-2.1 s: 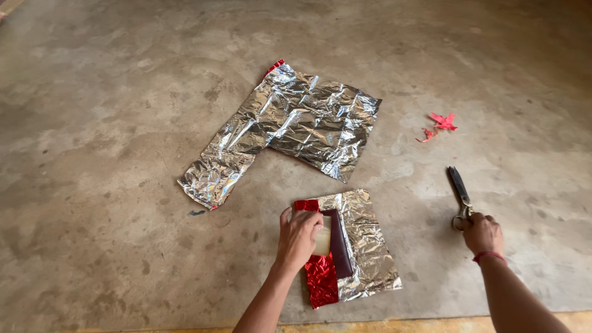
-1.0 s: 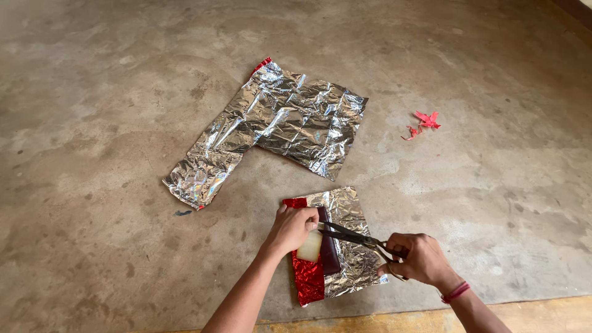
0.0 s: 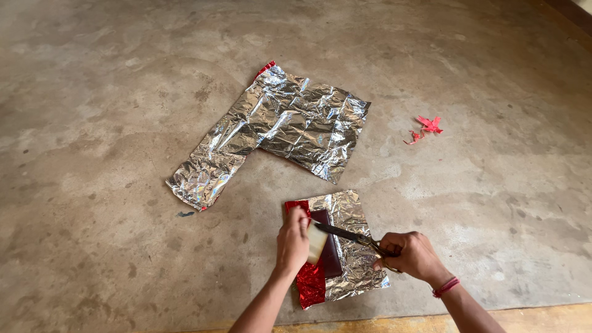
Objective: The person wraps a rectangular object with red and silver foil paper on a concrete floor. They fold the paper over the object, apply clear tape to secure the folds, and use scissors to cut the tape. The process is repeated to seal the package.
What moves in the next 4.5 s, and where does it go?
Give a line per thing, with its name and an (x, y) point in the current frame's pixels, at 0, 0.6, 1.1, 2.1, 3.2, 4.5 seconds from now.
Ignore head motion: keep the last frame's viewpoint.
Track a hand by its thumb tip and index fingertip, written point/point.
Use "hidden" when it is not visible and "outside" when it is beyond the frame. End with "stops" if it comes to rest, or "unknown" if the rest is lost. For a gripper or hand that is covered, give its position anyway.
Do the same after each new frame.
scissors with brass handles: (362, 240) (366, 245) (399, 226) (410, 229) stops
roll of clear tape: (315, 243) (317, 236) (294, 229) (255, 237) (251, 220) (247, 209)
left hand: (301, 218)/(306, 221) (302, 219)/(302, 221) (273, 220)/(275, 219) (232, 242)/(237, 242) (230, 222)/(233, 223) (275, 229)/(271, 216)
right hand: (375, 264)/(383, 252) (378, 270)/(386, 262) (399, 245)/(411, 244) (350, 251)/(363, 234) (337, 260)/(339, 251) (328, 238)/(336, 227)

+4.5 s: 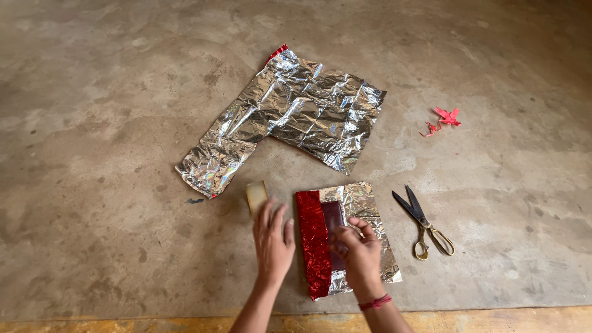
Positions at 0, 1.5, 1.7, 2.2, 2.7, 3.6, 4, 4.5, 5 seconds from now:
left hand: (286, 220)/(283, 206) (326, 243)/(321, 217) (327, 242)/(321, 216) (327, 245)/(317, 214) (327, 244)/(314, 222) (328, 245)/(316, 222) (327, 245)/(317, 202) (328, 251)/(313, 221) (327, 247)/(307, 207)
right hand: (341, 230)/(349, 220) (329, 202)/(328, 192) (328, 205)/(326, 192) (328, 198)/(327, 188) (326, 204)/(326, 191) (321, 206)/(332, 188) (334, 202)/(341, 188) (326, 206)/(340, 199) (326, 206)/(340, 198)

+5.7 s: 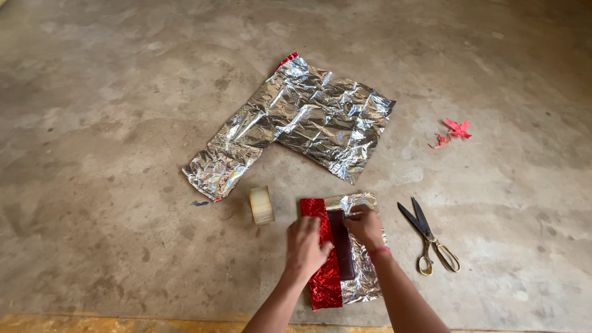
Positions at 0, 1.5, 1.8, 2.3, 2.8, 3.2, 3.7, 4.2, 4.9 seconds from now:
roll of clear tape: (262, 205) (335, 235) (336, 236) (332, 236) (328, 236) (334, 239) stops
left hand: (330, 244)/(316, 217) (335, 254)/(333, 242) (334, 255)/(336, 247) (332, 257)/(333, 245) (333, 256)/(333, 245) (335, 254)/(332, 244) (334, 253)/(331, 240) (335, 250)/(332, 236) (337, 249)/(333, 239)
right hand: (344, 220)/(353, 210) (345, 254)/(345, 242) (345, 232)/(343, 217) (342, 230)/(339, 223) (340, 226)/(344, 225) (345, 220)/(340, 217) stops

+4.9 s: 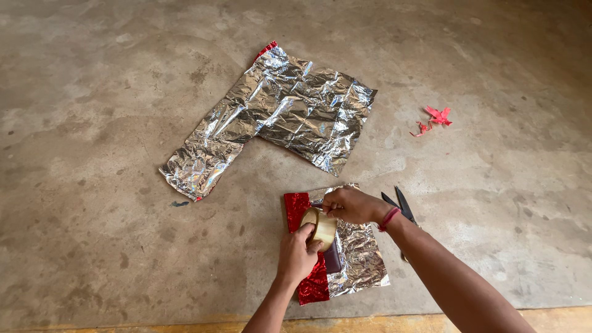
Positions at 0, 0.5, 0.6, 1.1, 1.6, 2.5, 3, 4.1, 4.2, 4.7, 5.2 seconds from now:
scissors with brass handles: (407, 215) (407, 215) (407, 215) (407, 215) (407, 215) (407, 215) (407, 215) (386, 229) (377, 227) (349, 226) (345, 228)
roll of clear tape: (318, 229) (311, 231) (309, 232) (305, 230) (304, 233) (303, 230) (303, 227) (306, 227) (304, 227) stops
left hand: (321, 243)/(317, 233) (315, 223)/(297, 201) (309, 217)/(299, 205) (299, 213)/(295, 210) (302, 215)/(298, 208) (300, 206)/(298, 208) (305, 204)/(303, 203) stops
right hand: (327, 216)/(327, 213) (314, 215)/(314, 213) (312, 216)/(310, 213) (301, 247)/(303, 207) (304, 243)/(305, 212) (302, 238)/(303, 208) (309, 230)/(313, 198) (392, 253)/(400, 246) (383, 252)/(395, 240) (356, 250)/(369, 238) (356, 251)/(365, 242)

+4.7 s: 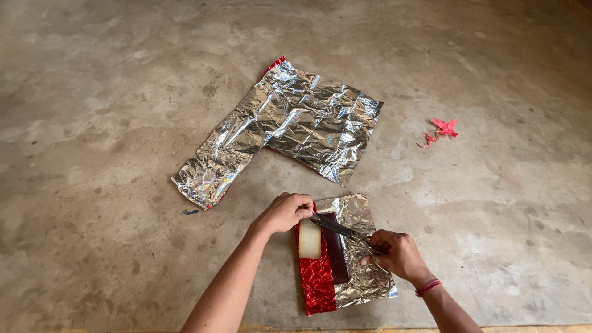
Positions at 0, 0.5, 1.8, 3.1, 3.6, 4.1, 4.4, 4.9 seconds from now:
scissors with brass handles: (353, 235) (350, 236) (370, 239) (400, 222) stops
roll of clear tape: (310, 239) (308, 239) (306, 237) (306, 239) (283, 232) (265, 219) (262, 215) (260, 204)
left hand: (312, 214)/(309, 212) (310, 214)/(307, 214) (307, 211)/(305, 212) (308, 215)/(298, 195) (284, 234)/(270, 217) (269, 231)/(256, 216) (268, 222)/(250, 208) (263, 216)/(245, 202)
right hand: (362, 260)/(374, 247) (361, 260)/(371, 251) (368, 251)/(373, 249) (323, 219)/(320, 215) (339, 208)/(335, 200) (355, 234)/(351, 231) stops

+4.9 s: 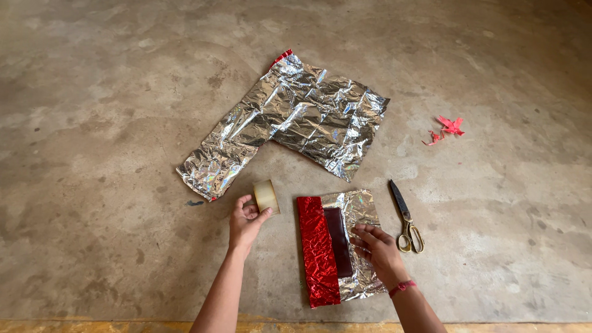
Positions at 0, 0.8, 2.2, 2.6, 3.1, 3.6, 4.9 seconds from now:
left hand: (270, 209)/(251, 194) (327, 263)/(325, 251) (323, 265)/(326, 242) (322, 264)/(326, 240) (325, 265)/(326, 241) (323, 264)/(322, 246) (260, 201)/(262, 203)
right hand: (362, 231)/(357, 227) (338, 236)/(336, 233) (334, 238)/(336, 241) (341, 234)/(349, 227) (343, 240)/(346, 233) (342, 235)/(345, 233) (351, 263)/(350, 259)

